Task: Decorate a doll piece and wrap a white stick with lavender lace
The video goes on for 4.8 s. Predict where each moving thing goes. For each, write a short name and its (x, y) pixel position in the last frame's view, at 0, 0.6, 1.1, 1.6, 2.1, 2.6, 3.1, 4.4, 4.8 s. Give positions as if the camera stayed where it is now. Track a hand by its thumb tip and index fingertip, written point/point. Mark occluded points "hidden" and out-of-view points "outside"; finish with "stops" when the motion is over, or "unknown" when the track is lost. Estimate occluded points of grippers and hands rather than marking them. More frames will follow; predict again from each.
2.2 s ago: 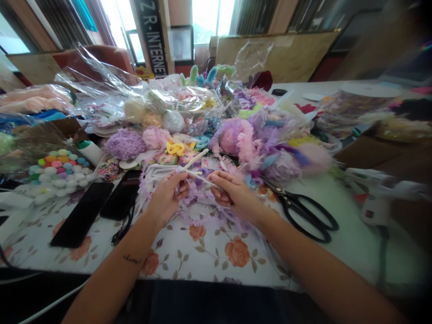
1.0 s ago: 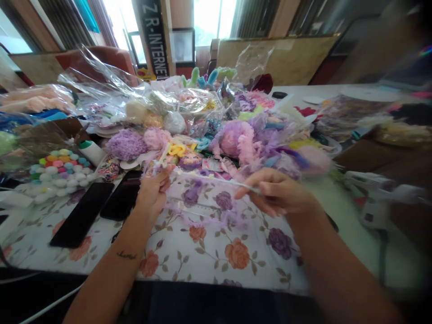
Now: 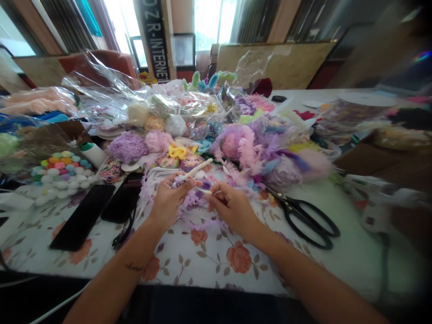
white stick: (194, 171) (203, 171) (202, 173) (201, 174) (202, 175) (191, 168) (204, 176) (213, 190) (215, 193)
left hand: (197, 179)/(189, 181) (198, 179)/(201, 186) (210, 195)/(201, 185) (210, 196)/(201, 184) (208, 190)/(199, 184) (197, 177)/(198, 181) (200, 185)/(199, 183) (206, 196)/(205, 187) (203, 202)/(208, 190)
right hand: (206, 195)/(210, 199) (210, 193)/(222, 210) (212, 184)/(210, 207) (212, 188)/(218, 205) (205, 198)/(208, 194) (220, 196)/(224, 209) (223, 192)/(227, 206) (208, 196)/(203, 195) (216, 194)/(212, 194)

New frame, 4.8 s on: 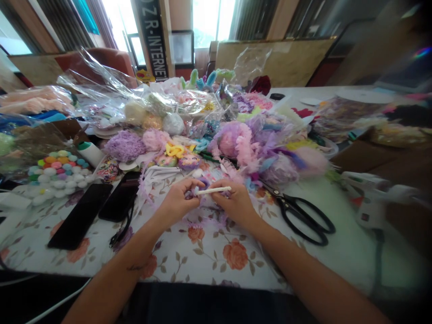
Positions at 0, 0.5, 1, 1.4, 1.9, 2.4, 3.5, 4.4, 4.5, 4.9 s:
white stick: (212, 191) (214, 194) (205, 173) (205, 177) (212, 189) (198, 170) (212, 190) (206, 185) (209, 188) (197, 168)
left hand: (200, 200)/(205, 188) (203, 200)/(204, 191) (201, 183)/(196, 192) (201, 186)/(196, 185) (202, 196)/(198, 190) (199, 185)/(195, 190) (203, 203)/(203, 194) (201, 191)/(189, 190) (202, 195)/(191, 193) (193, 181)/(190, 182)

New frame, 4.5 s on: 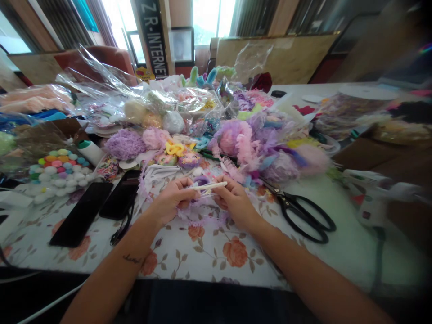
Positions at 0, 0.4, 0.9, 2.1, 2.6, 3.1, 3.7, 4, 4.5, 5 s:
white stick: (209, 186) (197, 166) (201, 165) (203, 189) (201, 161) (198, 157) (204, 167) (201, 169) (208, 181) (224, 181)
lavender lace strip: (201, 216) (201, 216) (202, 208) (201, 203) (200, 189) (206, 195) (202, 187) (200, 186) (215, 193) (206, 192)
left hand: (201, 194)/(191, 191) (193, 179)/(190, 180) (194, 180)/(197, 171) (203, 190)/(202, 199) (192, 175)/(193, 183) (186, 171)/(188, 177) (191, 177)/(194, 178) (189, 178)/(193, 174) (195, 186)/(205, 186) (201, 184)/(202, 186)
right hand: (211, 185)/(216, 188) (207, 186)/(207, 189) (203, 193)/(202, 191) (207, 193)/(203, 200) (208, 186)/(206, 184) (217, 185)/(218, 190) (206, 194)/(205, 181) (212, 193)/(206, 190) (222, 181)/(231, 195) (214, 191)/(221, 204)

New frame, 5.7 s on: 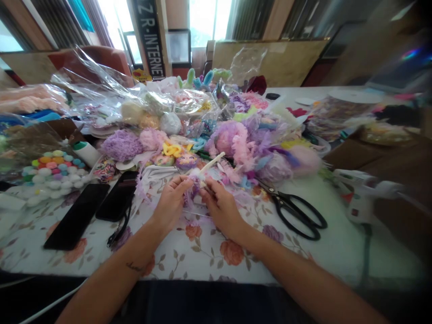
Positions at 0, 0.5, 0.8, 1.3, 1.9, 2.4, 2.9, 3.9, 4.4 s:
white stick: (209, 166) (203, 164) (200, 164) (193, 165) (192, 164) (192, 166) (202, 174) (214, 175) (185, 159)
lavender lace strip: (195, 191) (191, 189) (189, 189) (187, 190) (189, 192) (189, 191) (202, 187) (195, 191) (183, 194)
left hand: (194, 178)/(192, 181) (189, 176)/(184, 179) (186, 175)/(181, 179) (183, 175)/(178, 181) (179, 173)/(177, 180) (182, 175)/(179, 180) (187, 184)/(189, 184) (191, 182)/(186, 184) (174, 170)/(167, 174)
right hand: (201, 190)/(199, 186) (201, 189)/(207, 205) (199, 192)/(198, 200) (207, 195)/(193, 184) (206, 187)/(202, 191) (209, 191)/(203, 188) (217, 179)/(228, 196) (205, 188)/(212, 201) (202, 199)/(201, 196)

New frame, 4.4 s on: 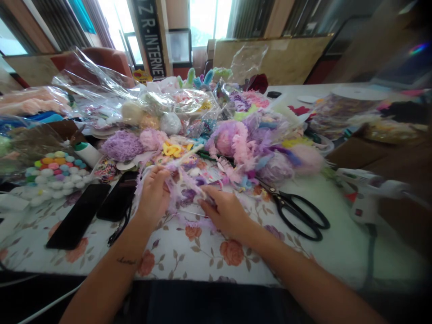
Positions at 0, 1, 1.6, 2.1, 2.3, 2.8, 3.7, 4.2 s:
white stick: (184, 159) (186, 151) (179, 150) (200, 158) (196, 159) (191, 160) (197, 163) (216, 175)
lavender lace strip: (182, 193) (180, 187) (202, 189) (189, 192) (187, 192) (187, 190) (189, 189) (202, 193)
left hand: (172, 170)/(166, 174) (172, 170)/(170, 168) (168, 167)/(166, 166) (186, 175)/(183, 176) (183, 174)/(181, 175) (183, 174)/(181, 174) (182, 175)/(179, 175) (198, 181)/(195, 185)
right hand: (201, 199)/(200, 196) (198, 193)/(198, 192) (231, 167)/(230, 174) (202, 192)/(201, 185) (205, 187)/(204, 184) (209, 184)/(212, 197) (203, 192)/(208, 207) (212, 181)/(203, 179)

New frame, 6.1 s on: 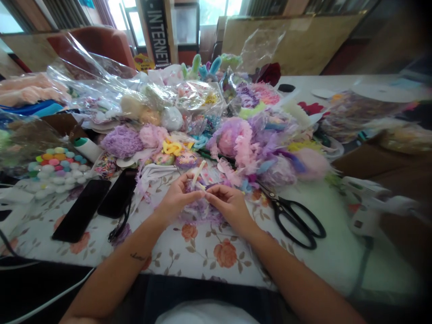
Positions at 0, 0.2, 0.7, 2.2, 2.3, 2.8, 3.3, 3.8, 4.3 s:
white stick: (198, 175) (199, 177) (198, 178) (163, 157) (171, 160) (180, 164) (183, 171) (206, 195) (200, 184)
lavender lace strip: (200, 207) (200, 206) (199, 207) (193, 197) (196, 195) (195, 200) (197, 200) (201, 204) (197, 208)
left hand: (205, 191)/(200, 181) (205, 192)/(200, 181) (203, 195)/(199, 184) (175, 170)/(173, 169) (182, 174)/(183, 170) (190, 176)/(193, 172) (195, 182)/(192, 178) (214, 207)/(208, 198) (204, 194)/(203, 197)
right hand: (205, 193)/(206, 198) (206, 195)/(206, 199) (206, 192)/(208, 199) (218, 187)/(222, 197) (220, 182)/(217, 185) (212, 190)/(210, 183) (215, 182)/(222, 197) (208, 188)/(216, 207) (207, 201)/(211, 185)

